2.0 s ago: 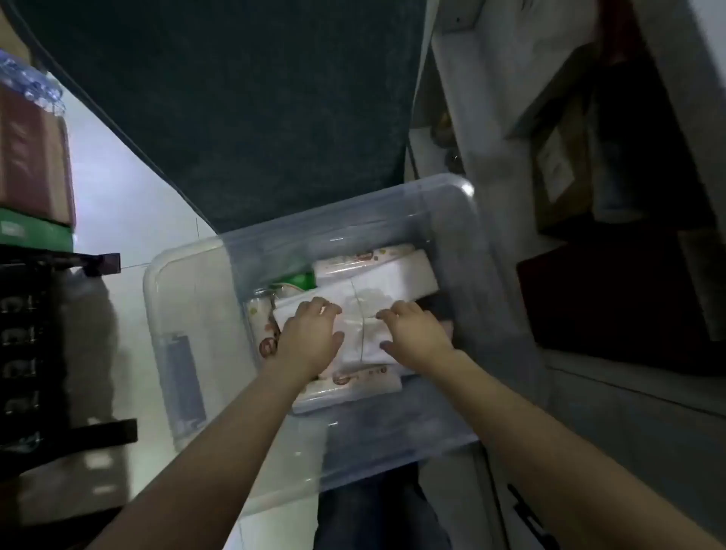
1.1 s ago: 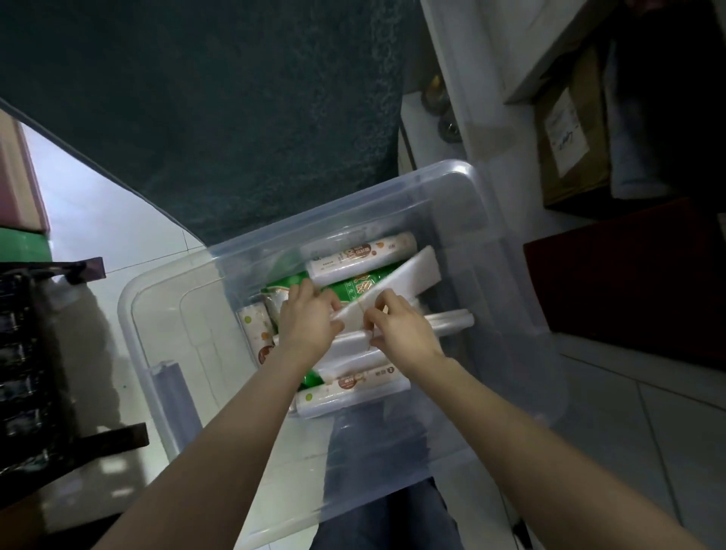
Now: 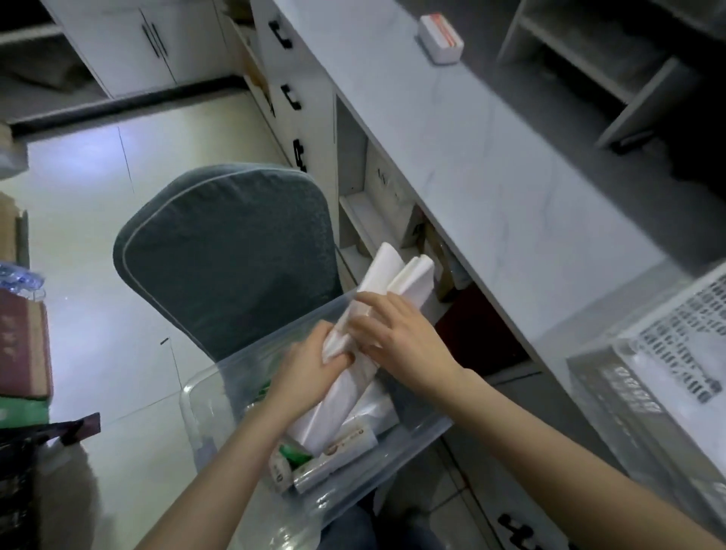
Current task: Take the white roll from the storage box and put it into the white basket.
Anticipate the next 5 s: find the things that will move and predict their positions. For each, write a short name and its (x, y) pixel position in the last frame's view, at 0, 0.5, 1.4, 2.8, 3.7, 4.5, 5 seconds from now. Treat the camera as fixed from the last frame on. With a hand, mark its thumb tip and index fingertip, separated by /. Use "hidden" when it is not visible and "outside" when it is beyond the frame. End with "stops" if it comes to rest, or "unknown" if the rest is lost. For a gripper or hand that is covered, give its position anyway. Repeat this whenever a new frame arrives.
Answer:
banded white bag bundles: (357, 346) (605, 338) outside outside outside outside hidden
loose white plastic bags: (698, 391) (698, 391) (698, 391) (682, 412) outside outside (634, 362)
left hand: (352, 353)/(342, 344) (609, 353)/(556, 292) outside outside outside outside outside
right hand: (357, 347)/(351, 323) (618, 321)/(701, 260) outside outside outside outside outside

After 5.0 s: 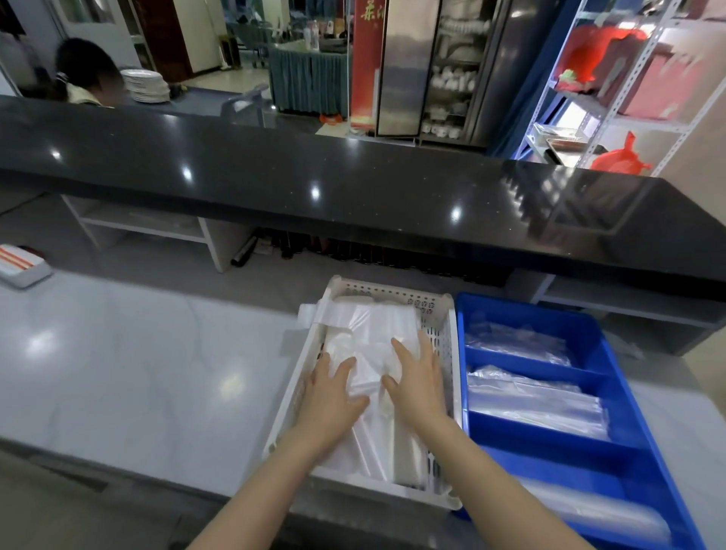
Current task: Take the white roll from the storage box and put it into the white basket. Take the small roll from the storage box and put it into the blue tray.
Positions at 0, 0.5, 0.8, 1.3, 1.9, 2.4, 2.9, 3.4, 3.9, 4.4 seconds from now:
loose white plastic bags: (369, 380) (379, 385) stops
left hand: (365, 395)/(350, 354) (379, 373)/(362, 340) (382, 367)/(373, 333) (301, 396)/(301, 374) outside outside outside outside outside outside
right hand: (386, 371)/(398, 338) (398, 371)/(400, 341) (399, 368)/(404, 341) (311, 377)/(306, 354) outside outside outside outside outside outside

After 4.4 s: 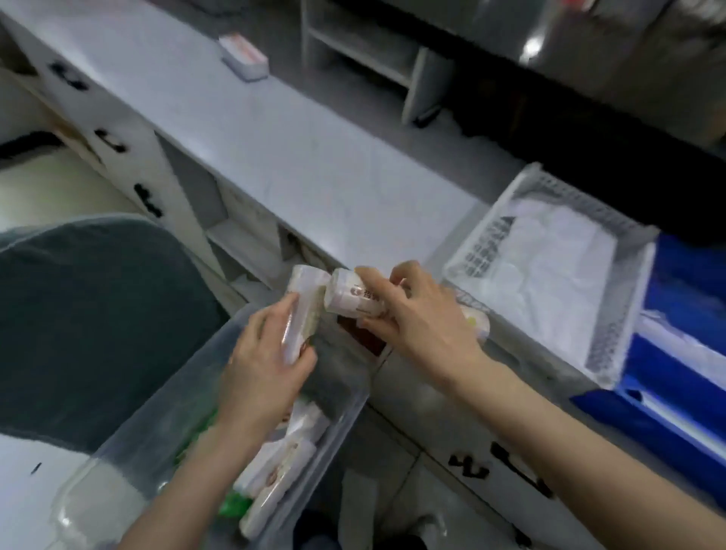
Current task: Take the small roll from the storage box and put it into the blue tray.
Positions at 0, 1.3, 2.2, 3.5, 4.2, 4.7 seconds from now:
small labeled roll: (302, 312) outside hidden (692, 439) stops
small labeled roll: (406, 308) outside outside (668, 402) stops
translucent plastic bag roll: (714, 466) (714, 466) (724, 428) (697, 325) outside outside
left hand: (312, 348)/(295, 292) outside (709, 402)/outside (646, 299)/(669, 280) (711, 406)/(724, 385) (601, 341)/(611, 320)
right hand: (363, 319)/(361, 271) outside outside outside outside (639, 365)/(625, 332)

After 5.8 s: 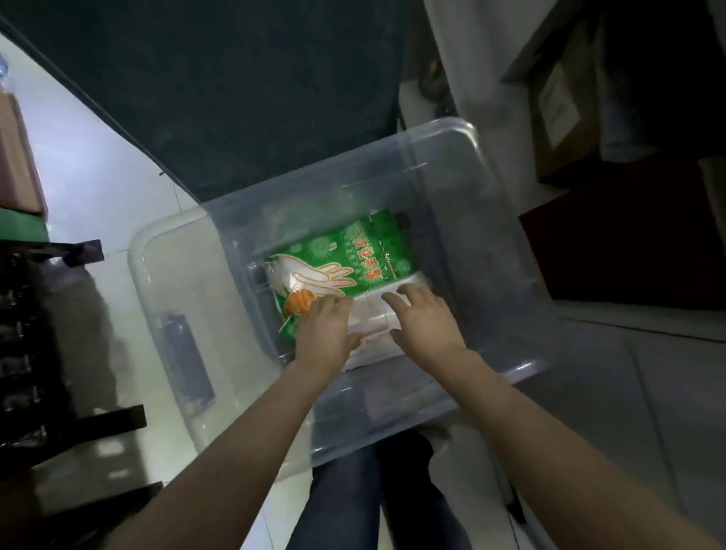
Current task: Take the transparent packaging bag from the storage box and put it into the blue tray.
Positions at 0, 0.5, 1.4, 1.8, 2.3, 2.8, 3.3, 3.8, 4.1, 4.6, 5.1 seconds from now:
banded transparent bag bundle: (372, 311) (371, 319) outside hidden hidden hidden hidden hidden outside outside outside
left hand: (362, 336)/(349, 301) (361, 325)/(352, 308) outside unknown
right hand: (396, 325)/(385, 289) (390, 306)/(380, 295) outside unknown

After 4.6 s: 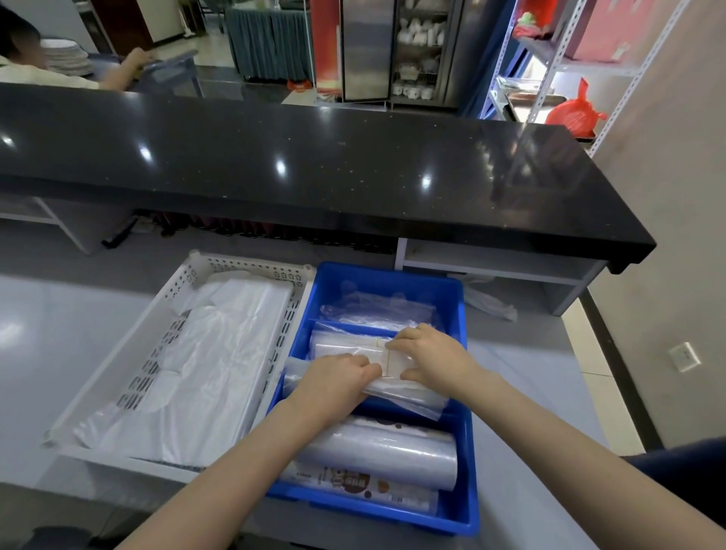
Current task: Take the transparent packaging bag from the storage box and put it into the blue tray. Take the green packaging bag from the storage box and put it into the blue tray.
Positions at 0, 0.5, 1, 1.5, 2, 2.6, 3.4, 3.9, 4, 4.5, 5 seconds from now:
banded transparent bag bundle: (369, 354) (368, 351) (380, 386) hidden hidden hidden hidden hidden hidden hidden hidden
stack of clear plastic bags: (374, 388) (370, 384) (385, 356) (380, 372) (378, 368) (386, 368) stops
left hand: (375, 382)/(378, 373) (374, 378)/(377, 371) (383, 366)/(383, 350) (368, 364)/(368, 340) (358, 375)/(373, 353) (270, 407)/(274, 374) outside outside outside outside outside
right hand: (400, 369)/(385, 338) (398, 376)/(382, 349) (395, 376)/(395, 354) (409, 359)/(402, 352) (399, 384)/(390, 349) (314, 395)/(305, 363) outside outside outside outside outside

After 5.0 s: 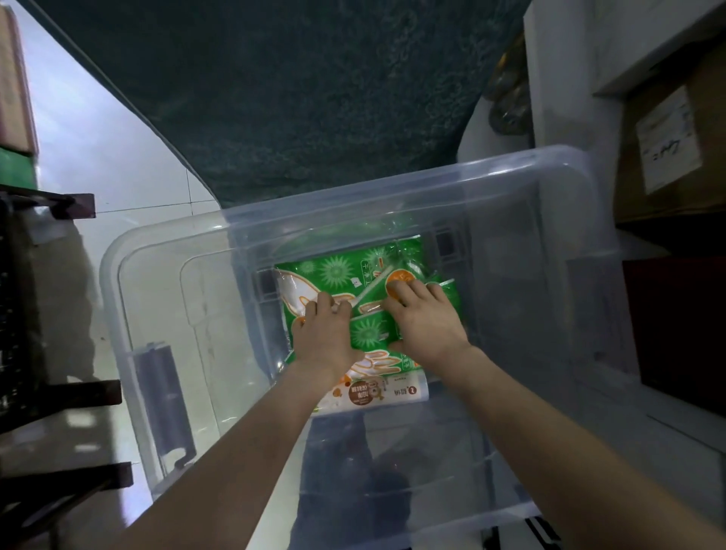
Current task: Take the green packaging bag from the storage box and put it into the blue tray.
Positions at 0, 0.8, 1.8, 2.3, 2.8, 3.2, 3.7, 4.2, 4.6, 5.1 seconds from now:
green disposable glove pack: (374, 338) (390, 326) outside hidden hidden hidden hidden hidden hidden hidden
green disposable glove pack: (377, 293) (392, 294) hidden hidden hidden hidden hidden hidden hidden hidden
left hand: (363, 353)/(347, 309) (378, 344)/(378, 308) unknown
right hand: (390, 341)/(382, 297) (417, 321)/(414, 301) unknown

